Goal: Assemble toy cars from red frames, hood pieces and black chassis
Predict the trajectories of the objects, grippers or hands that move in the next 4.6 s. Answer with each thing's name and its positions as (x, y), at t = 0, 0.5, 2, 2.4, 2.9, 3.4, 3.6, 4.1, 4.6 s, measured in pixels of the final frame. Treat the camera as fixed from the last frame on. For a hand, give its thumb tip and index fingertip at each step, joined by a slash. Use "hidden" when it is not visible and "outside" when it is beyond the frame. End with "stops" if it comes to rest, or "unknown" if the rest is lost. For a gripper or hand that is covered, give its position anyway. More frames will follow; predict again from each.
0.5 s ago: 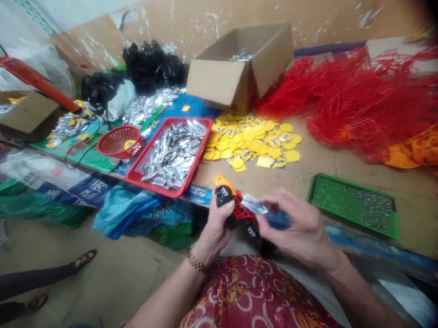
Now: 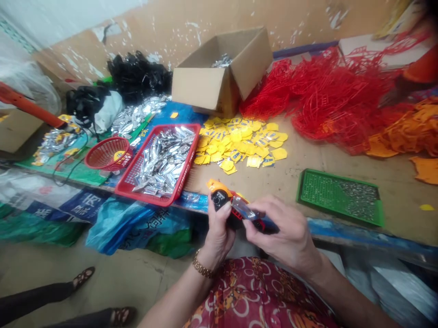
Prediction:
left hand: (231, 201)/(223, 192) (239, 209)/(223, 192) (237, 200)/(231, 198) (240, 198)/(231, 195) (241, 199)/(231, 196) (244, 201)/(230, 193) (243, 201)/(230, 193) (245, 204)/(235, 198) (248, 206)/(239, 199)
right hand: (250, 218)/(246, 212) (254, 221)/(249, 217) (251, 221)/(249, 221) (251, 220)/(250, 216) (252, 218)/(249, 212) (253, 219)/(251, 215) (251, 219)/(249, 217) (250, 220)/(250, 216) (255, 221)/(252, 219)

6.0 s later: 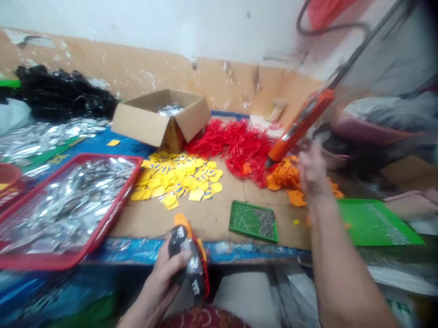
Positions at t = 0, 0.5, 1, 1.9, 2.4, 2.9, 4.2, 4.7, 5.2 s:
orange, red and black toy car: (190, 257) (196, 256) (198, 258) (213, 251) (212, 250) (213, 254) (217, 248) stops
small chrome trim piece: (192, 258) (196, 253) (199, 258) (217, 253) (216, 252) (218, 256) (224, 249) (229, 252) (229, 252)
orange electric screwdriver: (302, 125) (304, 140) (306, 170) (312, 171) (302, 172) (299, 171) (307, 214) (302, 228) (299, 225)
left hand: (196, 248)/(193, 236) (198, 252)/(205, 238) (202, 253)/(209, 241) (219, 248)/(215, 232) (220, 248)/(213, 231) (223, 251)/(214, 230) (226, 244)/(215, 228) (232, 246)/(218, 224) (232, 247)/(218, 225)

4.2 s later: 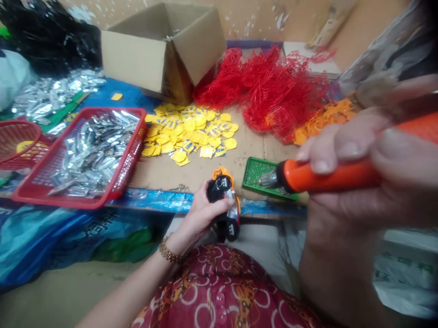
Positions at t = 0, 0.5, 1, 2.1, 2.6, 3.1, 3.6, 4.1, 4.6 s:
small chrome trim piece: (232, 204) (237, 207) (236, 207) (232, 206) (226, 206) (230, 203) (230, 203) (231, 201) (230, 195)
orange electric screwdriver: (373, 159) hidden (361, 173) (358, 175) (403, 120) (380, 119) (372, 117) (376, 119) hidden
left hand: (233, 200)/(224, 185) (240, 202)/(226, 182) (240, 203)/(226, 183) (234, 200)/(223, 186) (230, 211)/(224, 191) (233, 206)/(225, 187) (235, 207)/(226, 185) (236, 205)/(227, 184) (230, 192)/(222, 179)
right hand: (335, 128)/(320, 112) (308, 172)/(347, 155) (294, 163)/(325, 164) (301, 173)/(344, 154) (310, 142)/(329, 124) (286, 146)/(296, 144) (283, 144)/(292, 141) (283, 145)/(294, 138) unknown

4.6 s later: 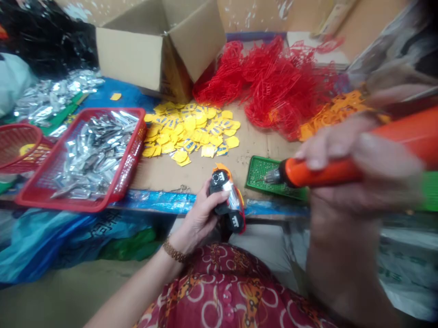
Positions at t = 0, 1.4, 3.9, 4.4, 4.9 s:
orange, red and black toy car: (227, 200) (222, 195) hidden (217, 190) (217, 191)
orange electric screwdriver: hidden (353, 184) (376, 163) stops
left hand: (231, 193)/(223, 180) (231, 193)/(216, 173) unknown

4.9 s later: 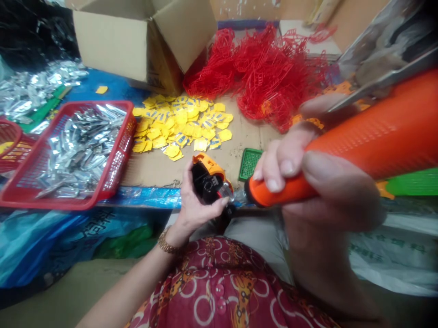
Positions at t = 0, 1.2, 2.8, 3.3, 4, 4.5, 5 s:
orange, red and black toy car: (211, 184) (213, 187) hidden (207, 187) (216, 208) (225, 212) (242, 197)
small chrome trim piece: (225, 193) (224, 191) hidden (226, 197) (221, 223) (231, 235) (249, 216)
right hand: (284, 158)/(332, 97) (294, 157)/(319, 119) unknown

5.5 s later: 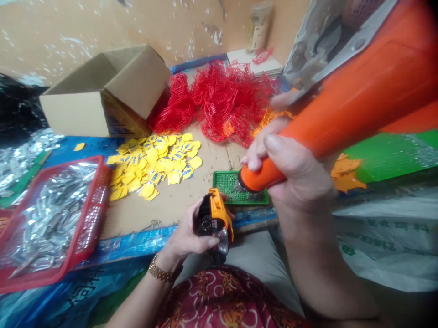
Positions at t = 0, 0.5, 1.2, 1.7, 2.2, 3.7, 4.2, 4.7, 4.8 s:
orange, red and black toy car: (214, 223) (216, 225) (215, 228) (205, 220) (189, 224) (189, 225) (191, 224) (196, 217) (196, 219)
small chrome trim piece: (222, 241) (225, 243) (221, 251) (211, 231) (193, 228) (193, 226) (195, 222) (199, 215) (199, 217)
orange electric screwdriver: (346, 108) (355, 112) (338, 111) (331, 104) (290, 118) (284, 121) (280, 122) (276, 151) (260, 181)
left hand: (221, 248)/(225, 199) (223, 248)/(230, 200) (218, 256)/(231, 204) (210, 228)/(216, 197) (186, 221)/(192, 197) (187, 220)/(191, 200) (189, 215)/(190, 206) (191, 211)/(192, 204) (192, 211)/(193, 205)
right hand: (262, 138)/(280, 110) (265, 139)/(284, 111) (256, 151)/(273, 119) (252, 147)/(266, 136) (227, 157)/(239, 139) (227, 158)/(237, 138) (227, 157)/(236, 142) (235, 157)/(248, 148) (235, 165)/(254, 175)

